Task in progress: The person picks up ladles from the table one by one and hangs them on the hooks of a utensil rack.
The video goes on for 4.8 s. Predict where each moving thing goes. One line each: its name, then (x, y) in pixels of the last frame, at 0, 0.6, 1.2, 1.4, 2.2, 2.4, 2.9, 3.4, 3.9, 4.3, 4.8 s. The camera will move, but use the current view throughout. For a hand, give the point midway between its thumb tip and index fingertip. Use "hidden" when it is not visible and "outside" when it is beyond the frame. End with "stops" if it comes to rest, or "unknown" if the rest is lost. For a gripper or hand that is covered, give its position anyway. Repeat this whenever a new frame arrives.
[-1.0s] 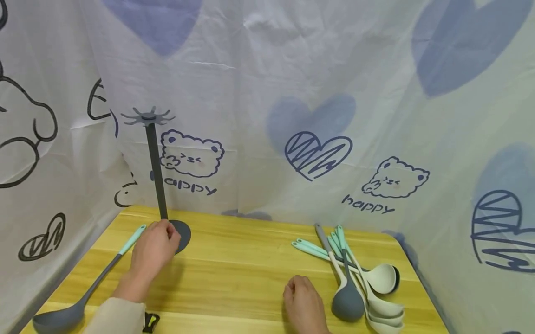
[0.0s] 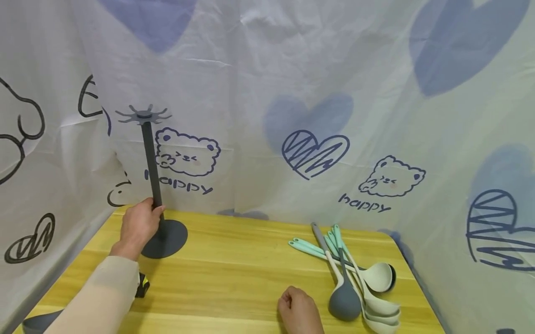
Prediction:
dark gray utensil rack: (155, 181) (182, 189) (230, 207) (238, 210) (261, 220) stops
left hand: (166, 208) (191, 217) (231, 234) (239, 237) (259, 245) (260, 244) (259, 244) (259, 244) (259, 243) (257, 244) (235, 249)
right hand: (280, 294) (281, 294) (282, 296) (282, 296) (283, 296) (282, 296) (282, 297) (285, 297) (284, 294) (277, 282) (262, 257)

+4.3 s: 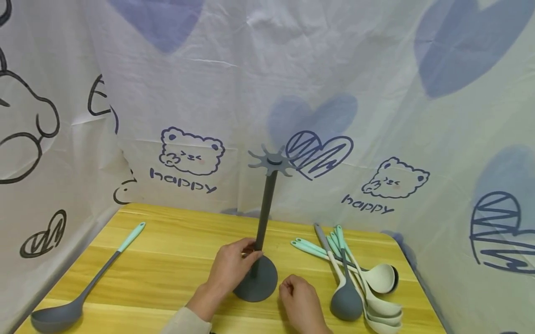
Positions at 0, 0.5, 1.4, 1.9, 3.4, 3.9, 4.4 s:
gray ladle with mint handle: (101, 273) (101, 273) (101, 273) (101, 273) hidden hidden (116, 251)
left hand: (260, 243) (239, 247) (225, 255) (203, 250) unknown
right hand: (279, 281) (265, 256) (254, 236) stops

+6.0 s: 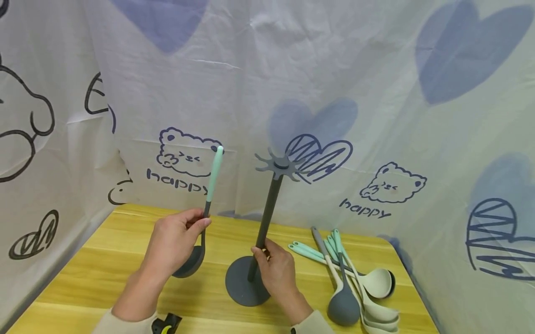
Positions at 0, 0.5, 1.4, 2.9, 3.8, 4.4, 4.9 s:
gray ladle with mint handle: (205, 217) (216, 218) (229, 229) (238, 230) (245, 229) (248, 228) (253, 226)
left hand: (211, 215) (221, 217) (234, 226) (243, 229) (248, 229) (252, 229) (254, 227)

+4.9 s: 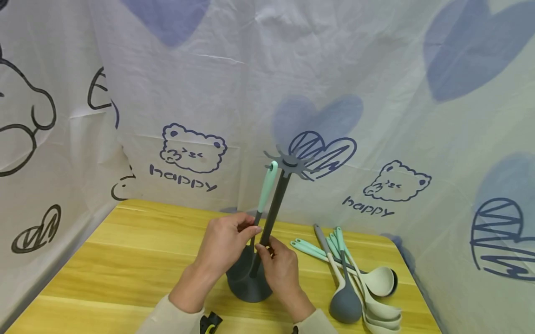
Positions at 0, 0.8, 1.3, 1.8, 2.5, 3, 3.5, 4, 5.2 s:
gray ladle with mint handle: (256, 224) (255, 225) (258, 225) (262, 225) (265, 231) stops
left hand: (257, 224) (257, 224) (259, 225) (262, 222) (255, 205) (264, 216) (272, 227) (271, 227) (270, 232)
right hand: (257, 241) (257, 240) (259, 236) (266, 236) (273, 240) (275, 243) (278, 244) (280, 245) (289, 244)

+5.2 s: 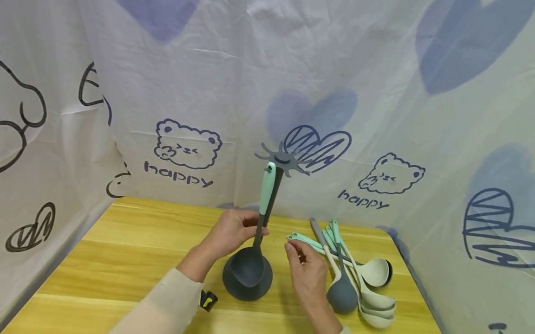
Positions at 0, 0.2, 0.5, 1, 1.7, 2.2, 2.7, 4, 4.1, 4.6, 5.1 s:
gray ladle with mint handle: (341, 258) (341, 258) (341, 258) (341, 258) (341, 260) (340, 261) (340, 259) (340, 244) (340, 242) (336, 234) (317, 231)
right hand: (285, 238) (294, 237) (313, 229) (333, 224) (336, 237) (337, 237) (334, 237) (331, 234) (332, 233) (328, 223) (312, 219)

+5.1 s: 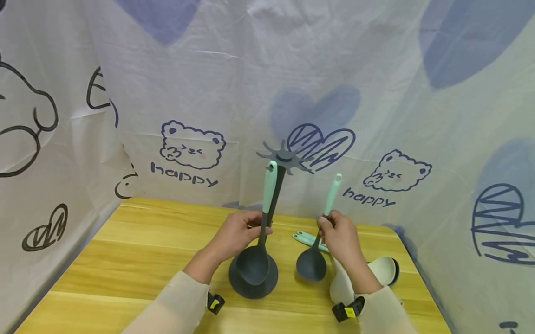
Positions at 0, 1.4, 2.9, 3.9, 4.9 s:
gray ladle with mint handle: (321, 229) (305, 241) (280, 238) (276, 231) (275, 231)
left hand: (270, 226) (270, 225) (270, 225) (267, 226) (267, 214)
right hand: (316, 217) (298, 223) (273, 220) (270, 216) (270, 217)

